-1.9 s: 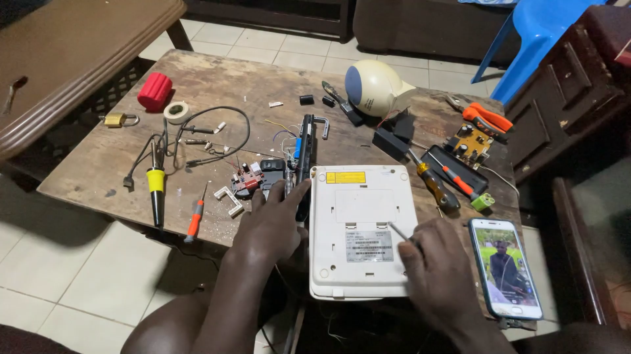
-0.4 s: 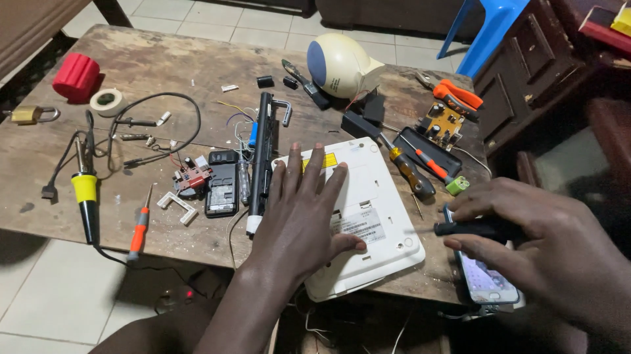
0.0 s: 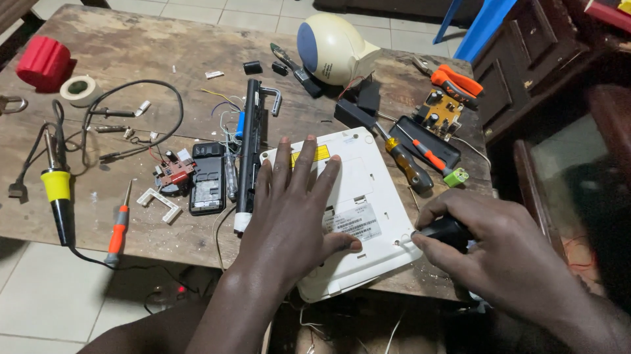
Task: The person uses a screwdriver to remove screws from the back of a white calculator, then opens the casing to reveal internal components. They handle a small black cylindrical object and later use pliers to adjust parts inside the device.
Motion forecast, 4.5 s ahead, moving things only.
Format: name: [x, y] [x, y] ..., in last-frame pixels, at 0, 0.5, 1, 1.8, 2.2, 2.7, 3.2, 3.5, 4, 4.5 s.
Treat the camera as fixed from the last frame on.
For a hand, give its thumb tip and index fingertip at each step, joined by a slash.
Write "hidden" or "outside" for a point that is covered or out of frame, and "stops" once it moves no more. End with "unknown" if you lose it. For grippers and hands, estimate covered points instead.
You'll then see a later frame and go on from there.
black-handled screwdriver: [440, 232] [417, 224] [414, 226] [411, 233] [414, 229] [412, 230] stops
left hand: [360, 246]/[335, 156] [359, 244]/[334, 158] [356, 248]/[333, 161] [356, 247]/[332, 159] [358, 248]/[333, 161] [357, 246]/[334, 159] [329, 217]/[328, 166] [329, 221]/[331, 171] [337, 219]/[328, 175] [361, 203]/[336, 152]
right hand: [416, 240]/[423, 230] [391, 231]/[426, 218] [395, 240]/[396, 209] [400, 246]/[404, 237] [395, 240]/[406, 228] [395, 238]/[391, 220] [397, 244]/[393, 217] [394, 244]/[392, 219] [393, 245]/[395, 228] [392, 244]/[395, 230]

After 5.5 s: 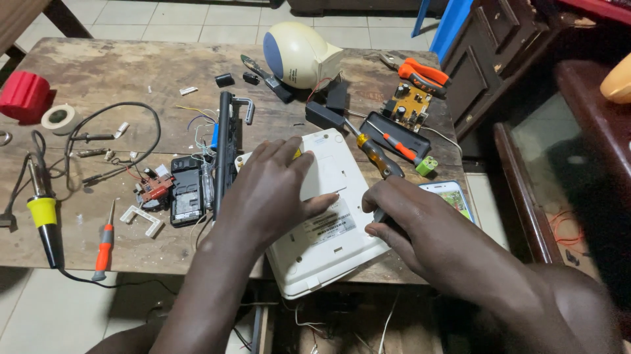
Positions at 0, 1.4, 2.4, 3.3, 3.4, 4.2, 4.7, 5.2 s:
black-handled screwdriver: [381, 215] [381, 215] [382, 215] [382, 215] [381, 214] [382, 210] [391, 205] [384, 205]
white battery cover: [319, 177] [302, 166] [310, 179] [310, 177] [313, 178] [310, 181] [299, 179] [306, 174]
left hand: [335, 202]/[311, 154] [296, 171]/[302, 159] [309, 211]/[311, 181] [336, 194]/[313, 178] [334, 198]/[310, 176] [334, 196]/[306, 175] [300, 205]/[308, 174] [298, 198]/[308, 174]
right hand: [366, 230]/[372, 219] [370, 228]/[378, 218] [370, 227]/[378, 219] [368, 228]/[379, 220] [368, 227]/[379, 218] [368, 226]/[376, 215] [375, 216]/[395, 204] [355, 214]/[385, 200]

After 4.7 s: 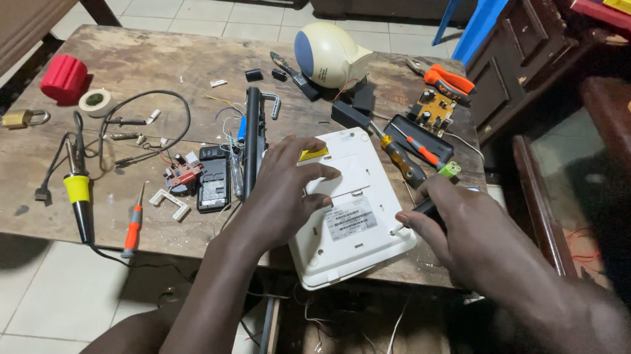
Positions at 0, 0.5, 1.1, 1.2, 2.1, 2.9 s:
left hand: [328, 204]/[337, 175] [326, 198]/[337, 174] [320, 203]/[349, 185] [366, 219]/[374, 194] [422, 233]/[418, 210] [414, 225]/[409, 205]
right hand: [404, 221]/[424, 210] [384, 217]/[415, 206] [398, 216]/[388, 176] [395, 224]/[386, 171] [431, 222]/[414, 195] [428, 213]/[410, 184]

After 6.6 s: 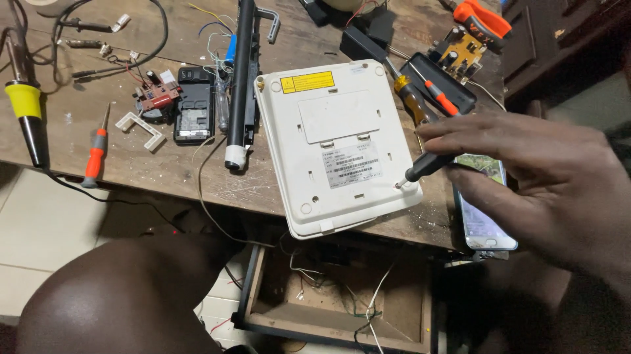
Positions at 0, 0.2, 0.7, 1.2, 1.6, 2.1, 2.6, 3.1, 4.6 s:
black-handled screwdriver: [426, 165] [423, 169] [438, 163] [426, 164] [436, 156] [430, 162] [429, 164] [433, 156] [420, 157]
right hand: [445, 172]/[430, 147] [436, 175]/[436, 145] [448, 168]/[439, 144] [462, 170]/[433, 150] [438, 165]/[433, 137] [440, 165]/[445, 137] [444, 170]/[432, 143] [445, 162]/[443, 125] [448, 167]/[488, 142]

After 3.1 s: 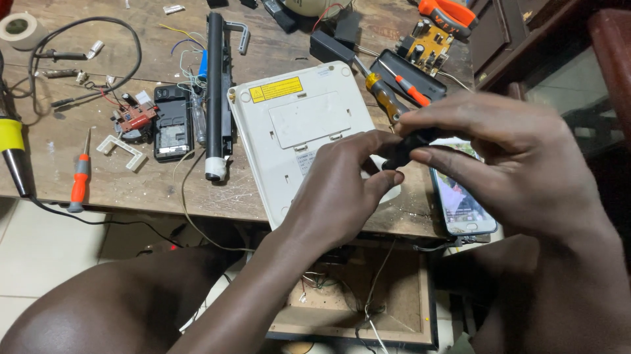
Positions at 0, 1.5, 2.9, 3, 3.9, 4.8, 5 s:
white calculator: [314, 149] [314, 149] [314, 149] [314, 149] [318, 160] stops
black-handled screwdriver: [402, 151] [391, 154] [393, 152] [396, 150] [298, 208] [305, 219] [298, 219]
left hand: [402, 176]/[403, 145] [399, 172]/[396, 151] [380, 181]/[385, 155] [379, 181]/[386, 153] [277, 209]/[261, 184] [281, 207]/[270, 181] [281, 207]/[270, 182]
right hand: [411, 157]/[405, 120] [428, 160]/[466, 131] [391, 173]/[385, 128] [395, 167]/[391, 125] [293, 222]/[288, 189] [302, 234]/[291, 188] [309, 237]/[286, 200]

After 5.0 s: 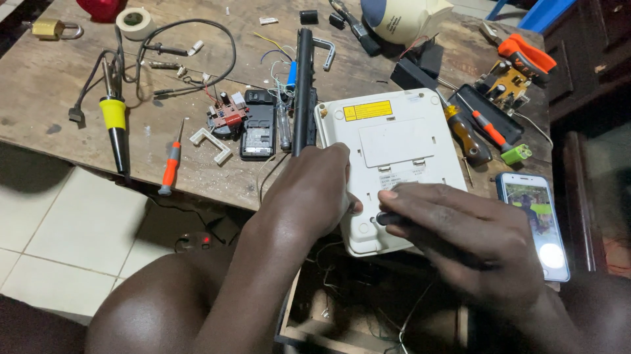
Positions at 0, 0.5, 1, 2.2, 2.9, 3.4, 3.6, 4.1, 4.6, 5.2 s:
black-handled screwdriver: [389, 218] [395, 208] [385, 214] [385, 200] [387, 195] [372, 206] [381, 199] [376, 204] [382, 201] [383, 199]
left hand: [350, 207]/[340, 183] [351, 207]/[341, 187] [355, 207]/[340, 180] [392, 227]/[389, 200] [375, 209]/[362, 203] [372, 208]/[367, 206] [382, 226]/[392, 197] [381, 213]/[376, 199] [388, 219]/[390, 189] [387, 216]/[394, 187]
right hand: [395, 236]/[383, 199] [394, 221]/[406, 194] [397, 228]/[386, 202] [401, 206]/[381, 177] [378, 209]/[376, 180] [372, 220]/[366, 192] [383, 208]/[374, 182] [379, 211]/[383, 192] [385, 207]/[386, 190] [394, 208]/[391, 184]

